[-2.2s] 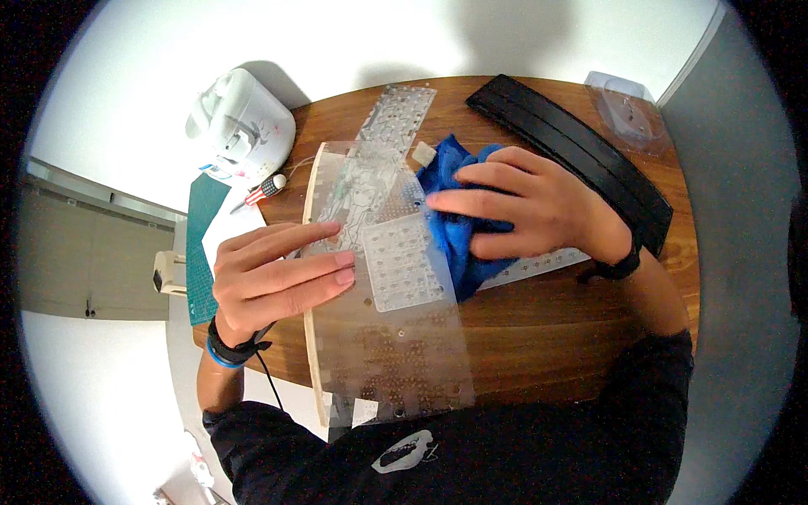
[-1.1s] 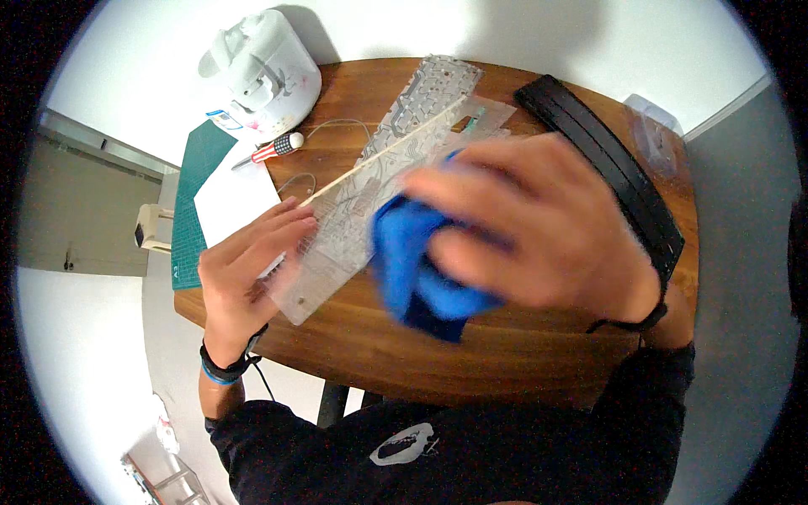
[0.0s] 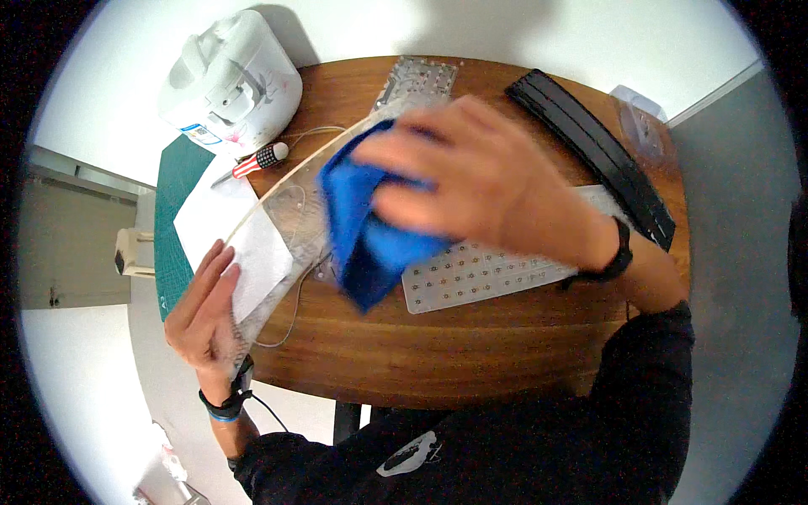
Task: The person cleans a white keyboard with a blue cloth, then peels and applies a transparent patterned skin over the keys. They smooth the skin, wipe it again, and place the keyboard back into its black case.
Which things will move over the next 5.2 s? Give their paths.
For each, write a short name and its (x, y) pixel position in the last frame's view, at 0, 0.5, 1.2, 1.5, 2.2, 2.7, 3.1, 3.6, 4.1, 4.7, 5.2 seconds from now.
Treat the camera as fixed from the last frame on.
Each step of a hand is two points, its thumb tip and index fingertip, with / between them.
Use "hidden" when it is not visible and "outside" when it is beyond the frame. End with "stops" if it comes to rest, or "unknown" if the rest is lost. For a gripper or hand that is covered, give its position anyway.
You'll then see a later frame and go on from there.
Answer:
blue cleaning cloth: (375, 221) (496, 116) (620, 177) (631, 183) (632, 180) (623, 181) (613, 179) (608, 180) (606, 181) (607, 182) (614, 180)
clear plastic plate with green circuit board and cable: (288, 227) (216, 175) (309, 228) stops
transparent circuit-patterned membrane: (404, 107) (404, 107) (404, 107) (404, 107) (455, 157) (448, 154) (460, 153) (441, 151) (440, 145) (522, 65) (525, 126)
left hand: (235, 285)/(235, 263) (166, 305)/(158, 276) (331, 187)/(359, 143) (427, 118)/(419, 91) (438, 108)/(422, 85) (422, 95)/(416, 76) (430, 106)/(414, 93) (426, 112)/(402, 75) (421, 111)/(394, 66) outside (378, 73)/(391, 73)
right hand: (408, 207)/(401, 199) (548, 112)/(521, 73) (653, 182)/(647, 156) (661, 183)/(656, 164) (654, 166)/(649, 152) (647, 165)/(640, 153) (641, 171)/(633, 152) (636, 173)/(627, 155) (634, 173)/(627, 156) (637, 175)/(626, 151) (663, 185)/(644, 148)

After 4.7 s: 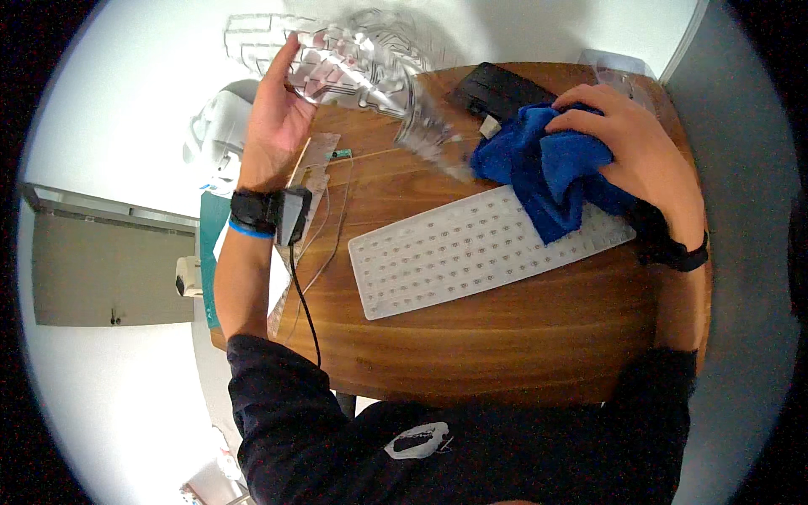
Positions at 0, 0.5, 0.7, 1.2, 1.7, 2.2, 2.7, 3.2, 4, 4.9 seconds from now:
blue cleaning cloth: (553, 168) (560, 162) (565, 153) (295, 188) (264, 198) (321, 178) (399, 151) (323, 220) (367, 139) (470, 115)
transparent circuit-patterned membrane: (385, 88) (352, 157) (327, 176) (253, 162) (313, 232) (230, 179) (271, 159) (269, 184) (278, 192) (209, 148)
left hand: (289, 46)/(305, 40) (313, 125)/(331, 118) (299, 141)/(310, 131) (303, 163)/(315, 148) (309, 182)/(317, 156) (260, 150)/(286, 117) (192, 160)/(210, 113) (229, 190)/(249, 162) (198, 206)/(215, 175) (146, 179)/(166, 125)
right hand: (596, 150)/(564, 126) (623, 154)/(579, 116) (625, 149)/(575, 101) (323, 171)/(297, 174) (302, 189)/(274, 191) (347, 174)/(322, 174) (441, 129)/(400, 119) (349, 201)/(307, 205) (399, 111)/(354, 104) (515, 130)/(472, 90)

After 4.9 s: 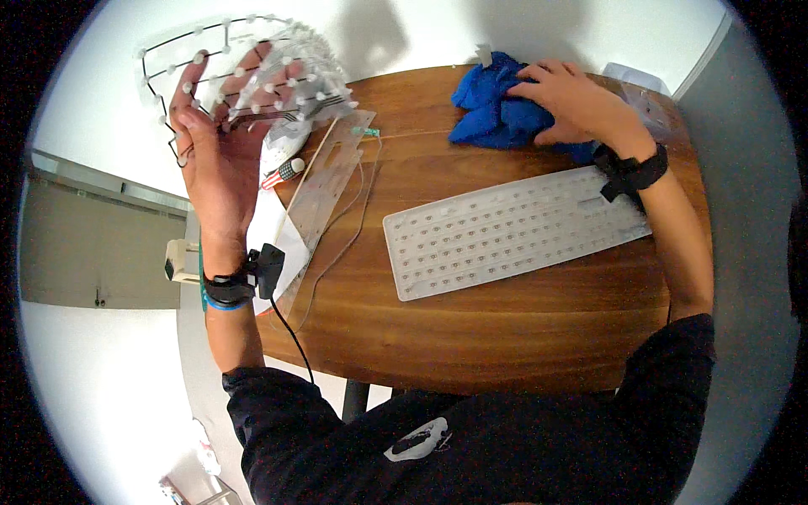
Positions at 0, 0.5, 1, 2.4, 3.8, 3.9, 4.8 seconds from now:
blue cleaning cloth: (508, 107) (534, 92) (534, 92) (523, 94) (380, 181) (377, 182) (422, 138)
transparent circuit-patterned membrane: (271, 82) (426, 190) (406, 199) (386, 187) (477, 132) (475, 133) (392, 166)
left hand: (182, 108)/(212, 59) (401, 268)/(423, 243) (310, 234)/(364, 195) (325, 198)/(337, 170) (384, 176)/(391, 162) (383, 177)/(390, 162) (331, 177)/(340, 157)
right hand: (546, 126)/(512, 84) (483, 149)/(473, 134) (493, 168)/(460, 164) (537, 95)/(527, 56) (411, 198)/(365, 171) (410, 198)/(368, 170) (463, 144)/(434, 137)

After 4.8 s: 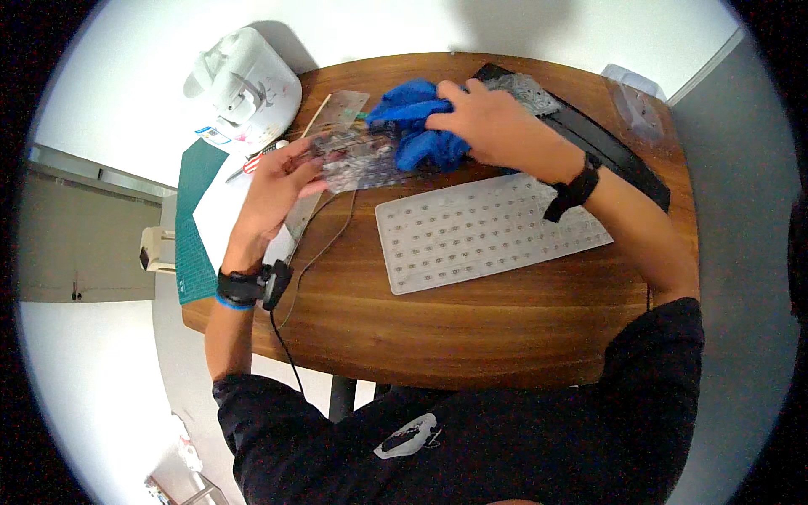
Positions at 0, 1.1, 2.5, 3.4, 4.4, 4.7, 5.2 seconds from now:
blue cleaning cloth: (419, 124) (510, 78) (477, 63) stops
transparent circuit-patterned membrane: (385, 151) (292, 118) (461, 175) (530, 225) (481, 259) (478, 172) (479, 184)
white keyboard body: (495, 231) (495, 231) (495, 231) (495, 231) (460, 242) (468, 169) (479, 179)
left hand: (320, 161)/(330, 140) (173, 201)/(172, 178) (294, 182)/(296, 147) (489, 205)/(495, 172) (449, 263)/(470, 238) (432, 196)/(447, 171) (470, 191)/(469, 171)
right hand: (460, 132)/(431, 123) (528, 93)/(517, 51) (611, 155)/(578, 110) (607, 193)/(606, 174) (638, 197)/(631, 169) (606, 222)/(595, 188) (562, 248)/(549, 179)

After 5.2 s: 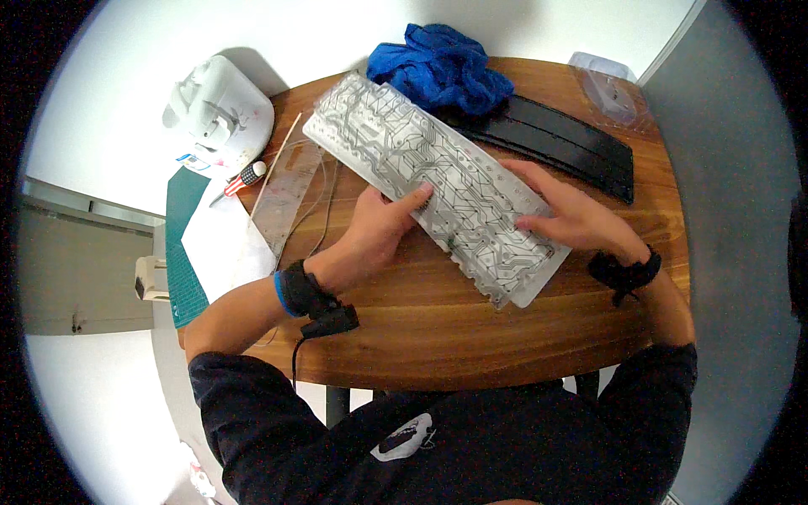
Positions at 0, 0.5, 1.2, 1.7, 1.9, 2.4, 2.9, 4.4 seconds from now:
transparent circuit-patterned membrane: (436, 179) (449, 186) (443, 183) (452, 179) (460, 180) (469, 185) (457, 188) (447, 186)
white keyboard body: (438, 179) (453, 189) (454, 196) (461, 199) stops
left hand: (428, 186)/(426, 170) (426, 236)/(433, 226) (346, 220)/(357, 158) (336, 218)/(346, 164) (332, 204)/(339, 160) (325, 181)/(327, 158) (336, 195)/(338, 168) (331, 191)/(331, 175)
right hand: (520, 225)/(498, 165) (551, 198)/(514, 154) (566, 218)/(534, 159) (574, 233)/(534, 177) (571, 224)/(545, 171) (576, 182)/(569, 169) (580, 176)/(577, 168) (591, 180)/(586, 167)

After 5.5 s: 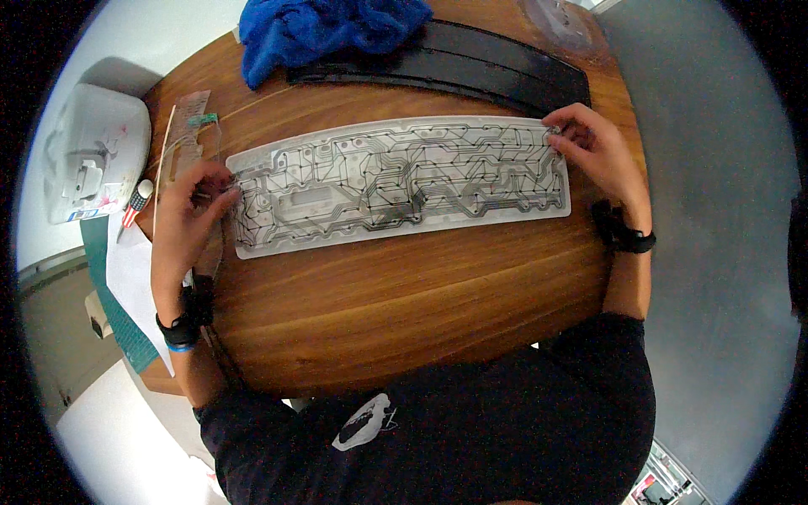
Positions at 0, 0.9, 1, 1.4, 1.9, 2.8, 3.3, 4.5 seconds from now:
black keyboard back cover: (444, 63) (444, 63) (444, 63) (444, 63) (450, 65) outside (451, 166) (413, 157)
left hand: (230, 195)/(223, 176) (337, 229)/(374, 179) (339, 226)/(373, 179) (341, 227)/(374, 176) (347, 234)/(380, 184) (350, 209)/(380, 147) (234, 146)/(248, 121) (249, 240)/(244, 135)
right hand: (549, 140)/(545, 121) (463, 209)/(422, 158) (462, 208)/(421, 158) (507, 107)/(496, 45) (524, 102)/(507, 34) (680, 66)/(678, 44) (579, 186)/(549, 152) (566, 199)/(521, 112)

